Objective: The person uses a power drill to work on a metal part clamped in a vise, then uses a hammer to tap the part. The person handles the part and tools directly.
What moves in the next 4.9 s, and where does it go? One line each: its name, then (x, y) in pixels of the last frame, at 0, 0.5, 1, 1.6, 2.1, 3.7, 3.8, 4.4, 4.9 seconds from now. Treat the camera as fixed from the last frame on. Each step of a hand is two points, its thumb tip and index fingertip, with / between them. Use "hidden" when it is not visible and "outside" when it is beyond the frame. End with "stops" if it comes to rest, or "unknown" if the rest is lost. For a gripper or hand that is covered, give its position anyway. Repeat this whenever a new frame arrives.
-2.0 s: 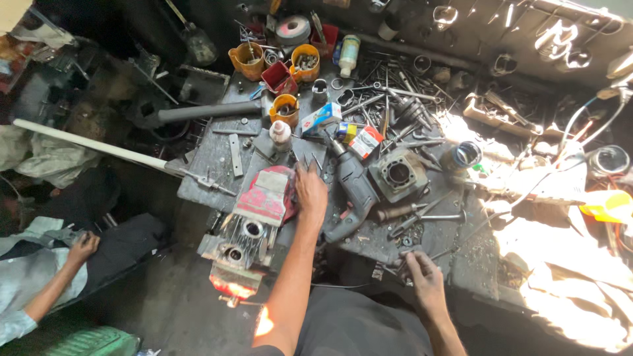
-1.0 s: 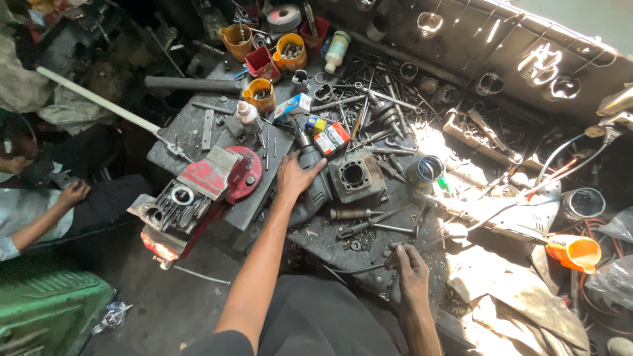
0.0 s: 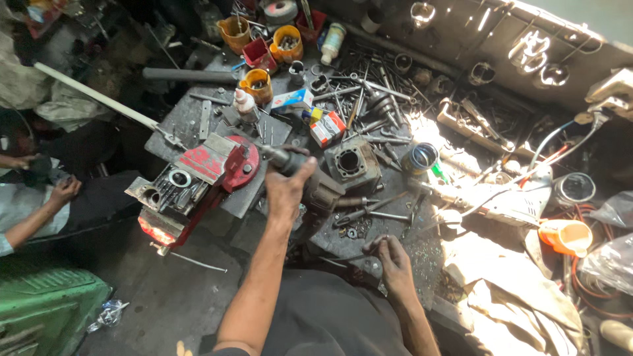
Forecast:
gray power drill: (315, 186) (318, 215) (302, 216) (289, 213) (285, 210) (307, 174) (292, 184) (296, 197) (302, 198)
large twist drill bit: (254, 145) (247, 248) (276, 191) (258, 210) (255, 208) hidden hidden (277, 189) (283, 187)
thin steel rod: hidden hidden hidden (288, 143) (315, 196) hidden hidden (303, 174) (300, 170)
left hand: (312, 165)/(301, 155) (298, 215)/(287, 211) (292, 182)/(289, 188) (281, 194)/(276, 202) (278, 198)/(275, 200) (313, 179)/(306, 167) (302, 181)/(294, 173) (291, 196)/(284, 178) (297, 195)/(285, 179)
right hand: (381, 240)/(372, 244) (360, 233)/(354, 224) (363, 223)/(370, 226) (279, 148)/(288, 137) (314, 198)/(313, 187) unknown

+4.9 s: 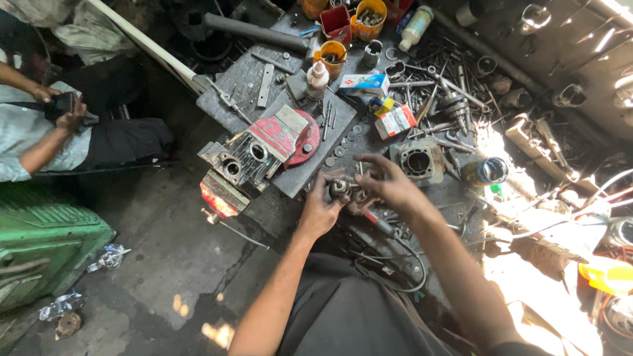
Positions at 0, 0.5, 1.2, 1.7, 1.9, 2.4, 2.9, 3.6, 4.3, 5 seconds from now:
gray power drill: (356, 201) (360, 203) (351, 207) (360, 200) (356, 201) (359, 200) (358, 193) (360, 192) (364, 194) (367, 192)
large twist drill bit: (337, 185) (342, 178) (332, 181) (348, 174) (341, 173) (366, 114) (342, 109) (335, 113) stops
small drill bit: (334, 118) (334, 118) (334, 118) (334, 118) (334, 118) (334, 118) (334, 118) (341, 123) (347, 128) (362, 158)
left hand: (350, 195)/(342, 178) (359, 188)/(339, 171) (340, 190)/(337, 168) (351, 193)/(338, 168) (354, 195)/(330, 167) (350, 187)/(348, 170) (349, 185)/(348, 169) (354, 185)/(352, 168) (353, 180)/(355, 166) (353, 175)/(359, 164)
right hand: (358, 178)/(357, 164) (340, 161)/(332, 143) (340, 189)/(343, 184) (382, 172)/(374, 170) (371, 168)/(371, 159) (357, 134)/(355, 131) (339, 113)/(356, 107) (329, 129)/(336, 99) (355, 120)/(355, 105) (369, 154)/(369, 133)

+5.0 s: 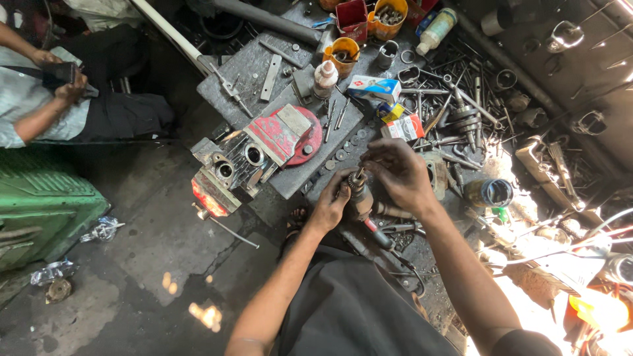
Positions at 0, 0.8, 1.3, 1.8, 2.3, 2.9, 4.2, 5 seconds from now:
small drill bit: (360, 172) hidden hidden (340, 194) (338, 191) (341, 185) (347, 189) (363, 172)
thin steel rod: hidden (379, 154) (379, 154) (379, 154) (379, 154) hidden (363, 205) hidden
left hand: (349, 186)/(357, 173) (370, 176)/(359, 186) (369, 173)/(363, 188) (359, 177)/(353, 186) (363, 185)/(352, 186) (361, 178)/(353, 183) (351, 195)/(343, 177) (386, 207)/(359, 158)
right hand: (369, 167)/(371, 146) (373, 228)/(369, 203) (372, 231)/(368, 201) (364, 238)/(368, 199) (360, 238)/(365, 199) (373, 152)/(376, 152) (361, 190)/(360, 182) (375, 173)/(379, 173)

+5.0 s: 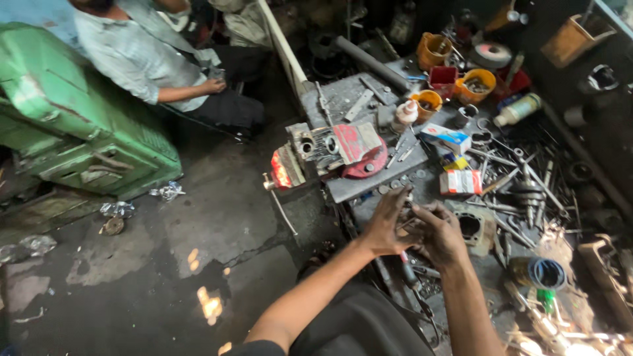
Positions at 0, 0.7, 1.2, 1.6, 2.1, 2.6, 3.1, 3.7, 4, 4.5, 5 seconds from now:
gray power drill: (408, 235) (404, 231) (397, 227) (394, 230) (370, 211) (381, 207) (399, 219) (409, 224) (407, 221) (406, 224) (402, 227)
thin steel rod: hidden hidden hidden hidden (364, 229) (364, 227) (361, 221) (367, 214) (370, 219) (372, 221) (373, 225)
left hand: (420, 243)/(409, 187) (412, 217)/(401, 195) (401, 220)/(402, 192) (394, 212)/(395, 197) (395, 221)/(390, 194) (400, 222)/(401, 188) (380, 218)/(389, 202) (393, 207)/(395, 200) (394, 208)/(395, 198) (397, 210)/(400, 201) (395, 212)/(398, 204)
right hand: (419, 208)/(423, 209) (430, 174)/(407, 182) (419, 175)/(392, 191) (410, 176)/(381, 186) (390, 179)/(372, 197) (402, 181)/(381, 193) (416, 220)/(419, 213) (436, 273)/(437, 270) (458, 273)/(459, 270) (505, 242)/(502, 240) (502, 222)/(502, 220)

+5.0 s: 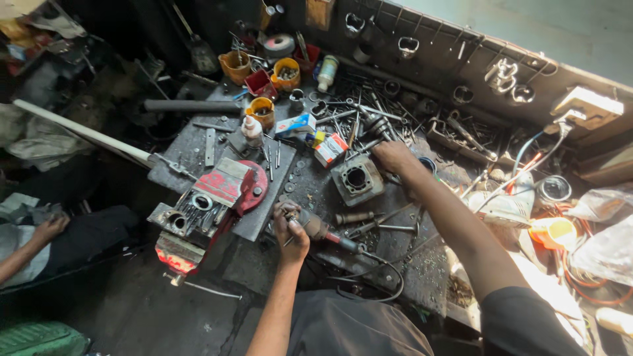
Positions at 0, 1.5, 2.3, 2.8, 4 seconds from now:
small metal hammer: hidden (425, 99) (397, 225) (388, 251) (388, 241)
right hand: (379, 155)/(379, 153) (405, 130)/(406, 127) (363, 241)/(353, 235) (350, 251)/(351, 251) (356, 255)/(348, 255)

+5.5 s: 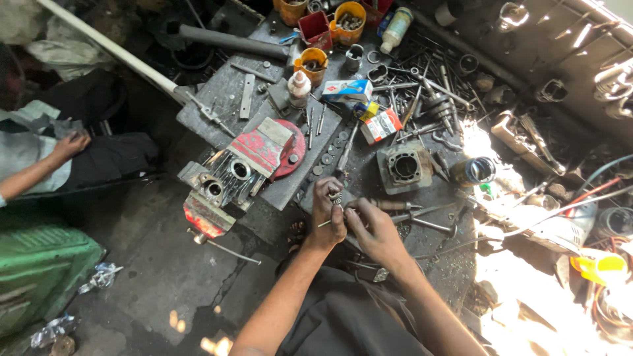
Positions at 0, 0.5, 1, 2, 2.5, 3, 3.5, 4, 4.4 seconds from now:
gray power drill: (346, 208) (346, 205) (338, 208) (249, 345) (201, 329) (132, 319) (74, 292) (71, 306) (46, 241)
small drill bit: (335, 196) (330, 200) (334, 217) (301, 252) (236, 229) (221, 231) (186, 233) (171, 233) hidden
thin steel rod: (324, 223) (365, 158) (343, 123) hidden hidden hidden hidden hidden hidden
left hand: (340, 206)/(338, 188) (349, 206)/(335, 188) (344, 216)/(343, 188) (244, 284)/(255, 349) (192, 263)/(216, 314) (113, 252)/(131, 302) (91, 244)/(96, 292) outside/(44, 275) outside/(62, 234)
right hand: (350, 217)/(352, 212) (373, 187)/(370, 180) (361, 220)/(366, 208) outside/(271, 350) (188, 351)/(229, 341) (126, 333)/(165, 343) (62, 297)/(39, 297) (62, 332)/(108, 339) (1, 300)/(95, 269)

